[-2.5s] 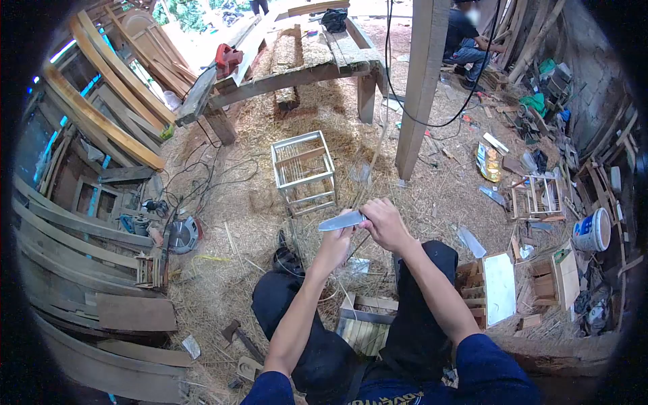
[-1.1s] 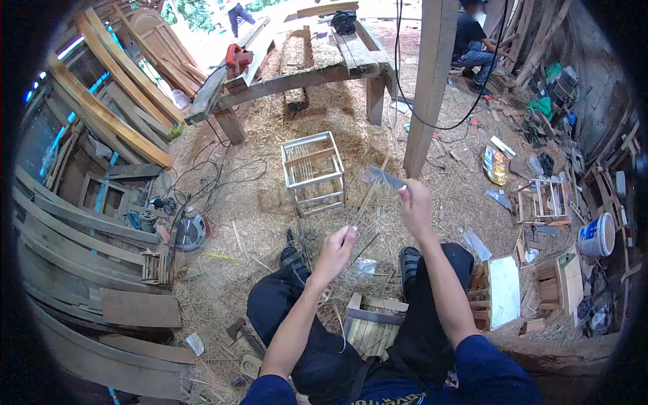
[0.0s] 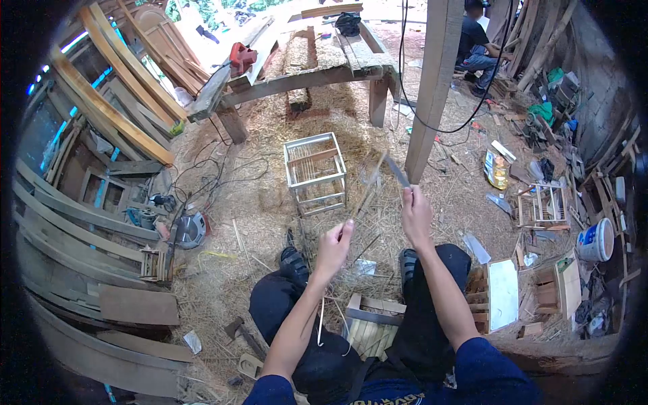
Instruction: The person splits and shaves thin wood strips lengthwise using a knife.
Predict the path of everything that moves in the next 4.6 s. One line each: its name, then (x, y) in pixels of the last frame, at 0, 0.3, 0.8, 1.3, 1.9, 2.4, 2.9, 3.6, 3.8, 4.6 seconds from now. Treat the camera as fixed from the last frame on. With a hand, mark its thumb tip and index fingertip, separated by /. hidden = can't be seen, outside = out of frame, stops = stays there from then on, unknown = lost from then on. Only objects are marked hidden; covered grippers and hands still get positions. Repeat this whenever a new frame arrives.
steel knife with dark handle: (400, 175) (410, 180) (376, 198) (378, 206) (377, 196) (376, 188) (358, 225) (363, 217) (363, 216) (405, 183)
thin pale wood strip: (349, 223) (353, 222) (366, 221) (367, 221) (362, 221) (357, 219) (361, 219) (365, 216) (365, 218) (345, 227)
left hand: (350, 221)/(346, 237) (353, 221)/(353, 229) (368, 222)/(368, 230) (368, 224)/(363, 233) (361, 225)/(356, 236) (357, 222)/(354, 234) (360, 224)/(355, 234) (366, 224)/(366, 229) (366, 223)/(367, 229) (345, 230)/(345, 236)
right hand: (407, 187)/(408, 195) (403, 191)/(404, 190) (391, 206)/(392, 198) (391, 212)/(393, 207) (385, 207)/(389, 200) (384, 198)/(389, 196) (376, 220)/(377, 215) (374, 222)/(377, 214) (374, 222)/(378, 213) (406, 197)/(413, 194)

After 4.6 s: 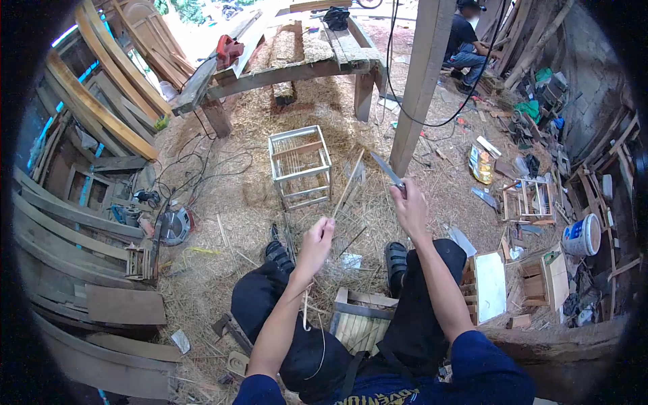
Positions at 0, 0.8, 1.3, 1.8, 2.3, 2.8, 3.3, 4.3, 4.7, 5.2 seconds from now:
steel knife with dark handle: (392, 174) (367, 195) (375, 187) (359, 181) (355, 182) (340, 215) (414, 158) (353, 215) (350, 216) (365, 192)
thin pale wood strip: (332, 219) (348, 217) (348, 168) (349, 155) (355, 147) (360, 158) (391, 191) (366, 158) (361, 158) (364, 165)
left hand: (332, 221)/(331, 228) (347, 230)/(346, 216) (342, 221)/(341, 209) (349, 209)/(352, 212) (350, 210)/(354, 221) (346, 216)/(352, 220) (362, 246)/(366, 252) (354, 222)/(357, 224) (341, 226)/(345, 232) (349, 230)/(353, 238)
right hand: (393, 188)/(400, 186) (386, 200)/(384, 192) (381, 203)/(385, 207) (351, 198)/(351, 209) (351, 198)/(354, 202) (353, 221)/(354, 213) (424, 173)/(420, 177) (365, 216)/(368, 206) (364, 220)/(367, 213) (373, 198)/(380, 194)

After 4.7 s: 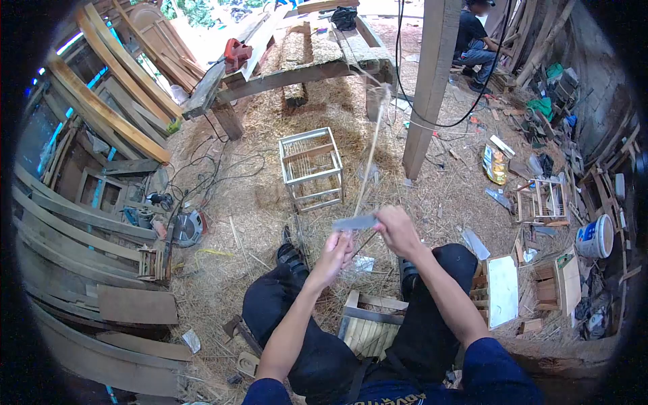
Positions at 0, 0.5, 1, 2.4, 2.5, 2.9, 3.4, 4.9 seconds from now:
steel knife with dark handle: (359, 222) (374, 196) (374, 190) (347, 198) (343, 200) (351, 197) (393, 171) (376, 181)
thin pale wood strip: (370, 162) (373, 169) (384, 184) (346, 217) (340, 218) (345, 216) (372, 231) (350, 234)
left hand: (349, 232)/(354, 238) (358, 236)/(361, 244) (360, 241)/(363, 250) (343, 208)/(352, 210) (338, 210)/(347, 213) (351, 209)/(356, 211) (373, 237)/(376, 242) (351, 233)/(353, 240)
right hand: (373, 226)/(376, 218) (382, 203)/(390, 198) (386, 202)/(390, 201) (360, 208)/(365, 203) (357, 210)/(362, 203) (368, 204)/(370, 196) (398, 184)/(402, 180) (388, 191)/(379, 209)

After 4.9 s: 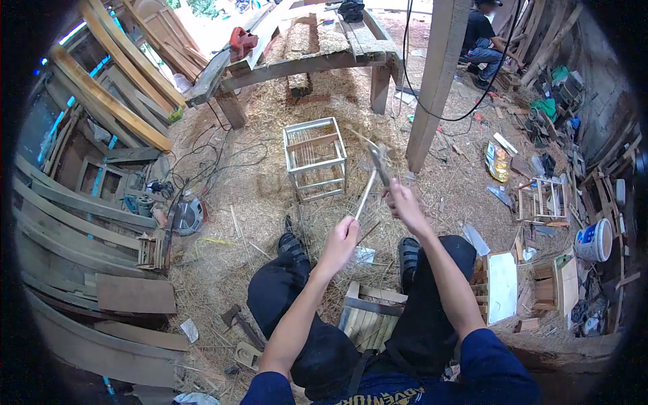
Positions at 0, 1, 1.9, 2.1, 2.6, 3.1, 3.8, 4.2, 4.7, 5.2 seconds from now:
steel knife with dark handle: (382, 170) (355, 210) (349, 218) (374, 193) (395, 167) (371, 195) (371, 189) (346, 209) (360, 202) (404, 158)
thin pale wood strip: (354, 223) (345, 216) (357, 223) (354, 224) (355, 223) (362, 215) (370, 180) (362, 172) (366, 171) (369, 215)
left hand: (355, 221)/(357, 229) (347, 215)/(349, 220) (355, 227)/(353, 231) (356, 226)/(354, 234) (356, 224)/(355, 226) (366, 220)/(365, 219) (359, 216)/(365, 219) (350, 211)/(356, 218) (355, 216)/(360, 221) (356, 246)/(358, 254)
right hand: (393, 180)/(383, 199) (363, 211)/(365, 215) (360, 221)/(372, 223) (377, 191)/(385, 196) (389, 182)/(395, 184) (376, 203)/(379, 197) (375, 196)/(375, 195) (357, 216)/(364, 209) (370, 209)/(380, 199) (399, 174)/(407, 176)

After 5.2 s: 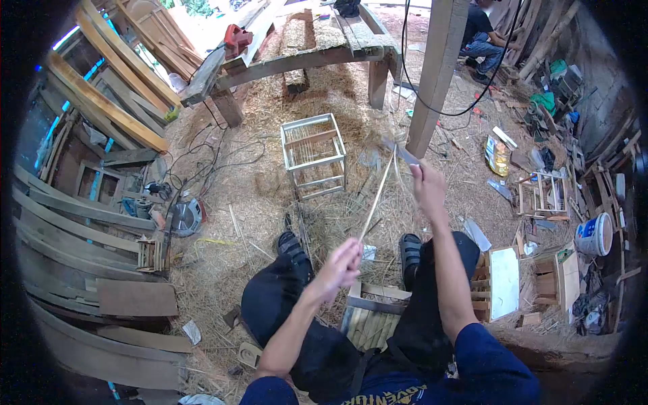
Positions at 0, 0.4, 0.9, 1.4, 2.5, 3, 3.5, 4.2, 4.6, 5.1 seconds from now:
steel knife with dark handle: (406, 155) (378, 171) (337, 212) (406, 170) (344, 204) (387, 168) (374, 167) (393, 176) (358, 191) (338, 206)
thin pale wood strip: (372, 215) (345, 223) (340, 221) (350, 229) (342, 211) (360, 227) (347, 222) (356, 228) (353, 216) (344, 211)
left hand: (359, 247)/(360, 255) (349, 216)/(356, 226) (346, 215)/(350, 224) (356, 226)/(357, 237) (346, 207)/(349, 212) (363, 232)/(366, 238) (351, 220)/(355, 228) (359, 229)/(363, 236) (354, 217)/(361, 219) (345, 211)/(348, 215)
right hand: (400, 171)/(409, 173) (386, 179)/(394, 189) (355, 221)/(362, 216) (408, 175)/(409, 189) (365, 213)/(363, 202) (395, 184)/(396, 174) (382, 180)/(376, 191) (404, 177)/(404, 180) (375, 202)/(374, 197) (358, 215)/(357, 204)

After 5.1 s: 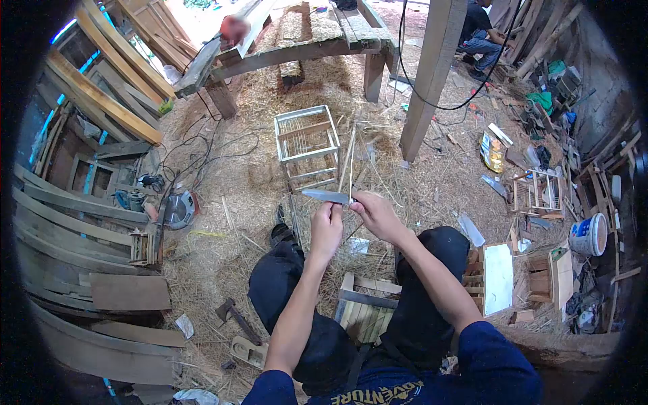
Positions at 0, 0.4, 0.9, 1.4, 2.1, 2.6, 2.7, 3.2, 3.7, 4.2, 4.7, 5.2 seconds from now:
steel knife with dark handle: (331, 197) (382, 161) (357, 177) (331, 189) (379, 164) (327, 192) (328, 192) (393, 150) (378, 160) (325, 188) (336, 201) (346, 202)
thin pale wood strip: (337, 202) (352, 220) (338, 215) (337, 196) (340, 219) (333, 196) (333, 195) (353, 214) (317, 197) (330, 196) (341, 192) (349, 190)
left hand: (338, 202)/(341, 206) (356, 224)/(360, 227) (343, 211)/(351, 213) (340, 198)/(344, 196) (341, 222)/(347, 215) (339, 201)/(344, 202) (337, 198)/(343, 202) (351, 222)/(354, 218) (318, 204)/(324, 201) (331, 197)/(337, 195) (339, 204)/(343, 206) (347, 208)/(347, 203)
right hand: (352, 207)/(351, 196) (391, 169)/(392, 166) (368, 186)/(367, 184) (352, 201)/(349, 188) (390, 177)/(390, 171) (348, 204)/(344, 192) (346, 204)/(343, 190) (403, 163)/(403, 158) (387, 176)/(387, 176) (345, 199)/(344, 192) (353, 207)/(358, 203) (369, 196)/(375, 190)

